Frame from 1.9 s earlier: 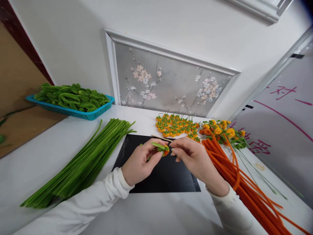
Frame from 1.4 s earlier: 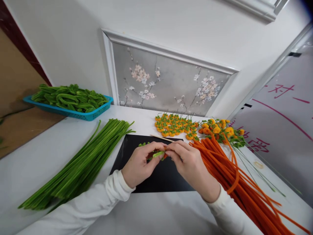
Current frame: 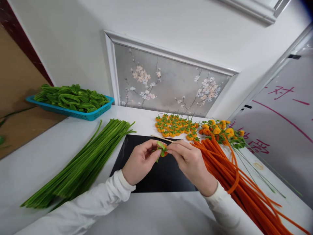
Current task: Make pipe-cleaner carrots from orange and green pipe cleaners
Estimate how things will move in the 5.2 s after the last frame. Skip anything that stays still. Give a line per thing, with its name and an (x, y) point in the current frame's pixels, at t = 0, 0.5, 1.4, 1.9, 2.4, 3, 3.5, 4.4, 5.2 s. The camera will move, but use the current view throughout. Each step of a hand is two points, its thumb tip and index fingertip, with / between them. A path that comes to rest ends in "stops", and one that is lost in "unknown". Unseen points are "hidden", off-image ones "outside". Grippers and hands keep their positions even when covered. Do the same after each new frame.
left hand: (163, 151)/(166, 148) (163, 152)/(163, 142) (166, 155)/(168, 148) (166, 155)/(166, 155) (166, 154)/(166, 149) (167, 156)/(168, 150) (166, 156)/(166, 148) (164, 156)/(161, 136) (168, 154)/(165, 147)
right hand: (170, 150)/(164, 150) (171, 152)/(169, 145) (172, 152)/(167, 150) (173, 154)/(163, 155) (173, 151)/(168, 149) (173, 153)/(167, 156) (174, 152)/(172, 144) (172, 148)/(171, 148) (169, 152)/(165, 150)

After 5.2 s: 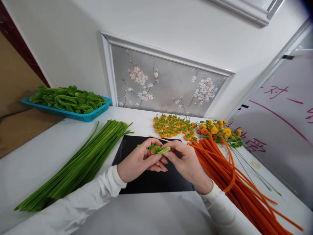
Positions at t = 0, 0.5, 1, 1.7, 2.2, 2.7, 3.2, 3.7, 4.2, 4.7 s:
small orange pipe-cleaner carrot with green stem: (157, 150) (158, 149) (159, 152) (157, 153) (157, 155) (159, 156) (160, 160) (161, 157) (159, 155) (160, 146)
left hand: (164, 155)/(162, 148) (163, 152)/(163, 149) (165, 155)/(163, 151) (160, 153)/(165, 149) (156, 160)/(162, 146) (159, 156)/(166, 152) (165, 159)/(169, 160) (166, 155)/(169, 154) (161, 147)/(165, 149) (158, 147)/(159, 133)
right hand: (165, 152)/(161, 151) (167, 150)/(163, 152) (162, 154)/(162, 158) (168, 148)/(165, 148) (159, 165)/(162, 170) (165, 153)/(165, 153) (166, 155)/(159, 159) (167, 150)/(164, 152) (167, 149)/(168, 155) (160, 155)/(161, 157)

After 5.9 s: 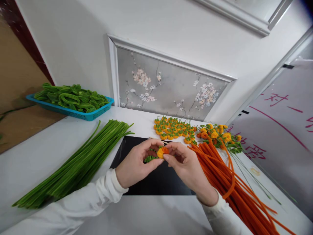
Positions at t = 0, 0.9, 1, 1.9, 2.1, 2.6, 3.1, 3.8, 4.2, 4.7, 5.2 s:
small orange pipe-cleaner carrot with green stem: (162, 153) (161, 157) (161, 156) (161, 152) (160, 150) (156, 149) (152, 147) (159, 151) (154, 120) (148, 118) (148, 120)
left hand: (163, 158)/(165, 146) (161, 155)/(162, 152) (160, 152)/(161, 149) (159, 153)/(160, 145) (158, 152)/(158, 143) (161, 160)/(160, 138) (155, 148)/(157, 140) (142, 138)/(148, 138) (137, 139)/(140, 140) (135, 141)/(140, 142) (136, 142)/(140, 143)
right hand: (165, 156)/(163, 150) (164, 156)/(162, 154) (164, 155)/(161, 152) (170, 147)/(166, 143) (162, 159)/(159, 150) (162, 157)/(158, 161) (166, 151)/(161, 149) (171, 143)/(169, 145) (162, 110)/(161, 115) (151, 111)/(151, 113) (151, 114)/(152, 115)

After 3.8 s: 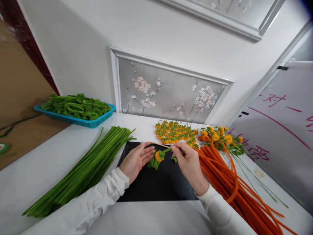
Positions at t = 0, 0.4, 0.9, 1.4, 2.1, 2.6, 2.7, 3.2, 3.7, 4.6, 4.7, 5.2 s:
small orange pipe-cleaner carrot with green stem: (161, 155) (155, 124) (149, 123) stops
long orange pipe cleaner: hidden hidden hidden hidden hidden hidden hidden hidden hidden (230, 163) (229, 159) (155, 174)
long orange pipe cleaner: hidden hidden hidden hidden hidden hidden hidden hidden hidden (232, 169) (231, 164) (153, 173)
left hand: (144, 143)/(150, 142) (139, 144)/(142, 145) (138, 146)/(142, 147) (138, 147)/(142, 148) (140, 147)/(143, 147) (139, 151)/(142, 151) (143, 154)/(143, 155) (110, 136)/(106, 137) (151, 155)/(150, 159) (155, 157)/(155, 161) (156, 155)/(156, 156) (139, 144)/(142, 140)
right hand: (172, 147)/(171, 149) (162, 115)/(162, 120) (152, 116)/(152, 117) (152, 118)/(153, 119) (162, 130)/(161, 136) (161, 162)/(157, 164) (159, 165)/(156, 168) (159, 165)/(155, 170) (210, 150)/(205, 148) (231, 161)/(224, 156) (229, 155)/(222, 150) (159, 175)/(154, 183)

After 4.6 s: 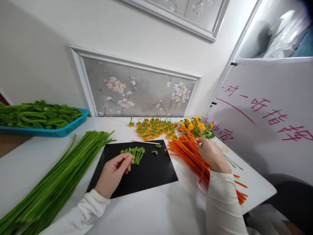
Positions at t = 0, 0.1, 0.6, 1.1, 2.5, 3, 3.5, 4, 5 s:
bunch of short green pipe-cleaner pieces: (134, 154) (134, 154) (134, 154) (134, 154) (127, 159) (124, 158) (84, 138) (38, 148) (51, 145)
long orange pipe cleaner: (202, 149) (199, 146) (135, 173) (122, 199) (120, 202) (121, 205) (132, 199) (128, 209) (128, 201)
long orange pipe cleaner: (203, 153) (200, 150) (133, 172) (135, 170) (109, 205) (111, 211) (124, 203) (118, 212) (122, 203)
left hand: (133, 157)/(134, 160) (133, 155)/(135, 156) (114, 147)/(118, 143) (107, 147)/(113, 149) (117, 157)/(118, 161) (120, 161)/(121, 165) (115, 164)/(119, 165) (117, 164)/(120, 164) (124, 162)/(124, 164)
right hand: (202, 147)/(197, 145) (198, 142)/(194, 140) (138, 172)/(135, 181) (135, 171)/(135, 180) (124, 156)/(135, 159) (126, 164)/(129, 160) (90, 144)/(91, 143) (43, 153)/(44, 153) (155, 153)/(150, 153)

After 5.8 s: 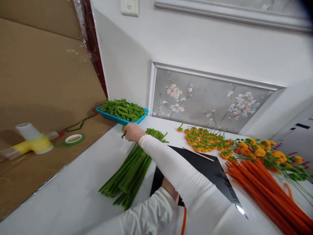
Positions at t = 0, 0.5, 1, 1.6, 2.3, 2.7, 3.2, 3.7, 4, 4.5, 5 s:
small bent green pipe-cleaner scraps: (123, 135) (117, 129) stops
long orange pipe cleaner: (196, 206) (197, 209) (206, 197) (191, 202) (191, 201) (185, 202) (188, 199) (180, 198) (177, 197) (176, 202) (202, 171)
long orange pipe cleaner: (189, 204) (190, 207) (210, 198) (234, 217) (234, 220) (241, 225) (245, 224) (254, 234) outside outside outside
right hand: (129, 136)/(124, 134) (194, 147)/(191, 144) (219, 154)/(217, 160) (205, 162)/(202, 158) (205, 165)/(198, 161) (211, 168)/(197, 163) (212, 166)/(201, 162) (211, 172)/(196, 162) (206, 175)/(197, 170) (211, 173)/(204, 173) (208, 170)/(207, 177)

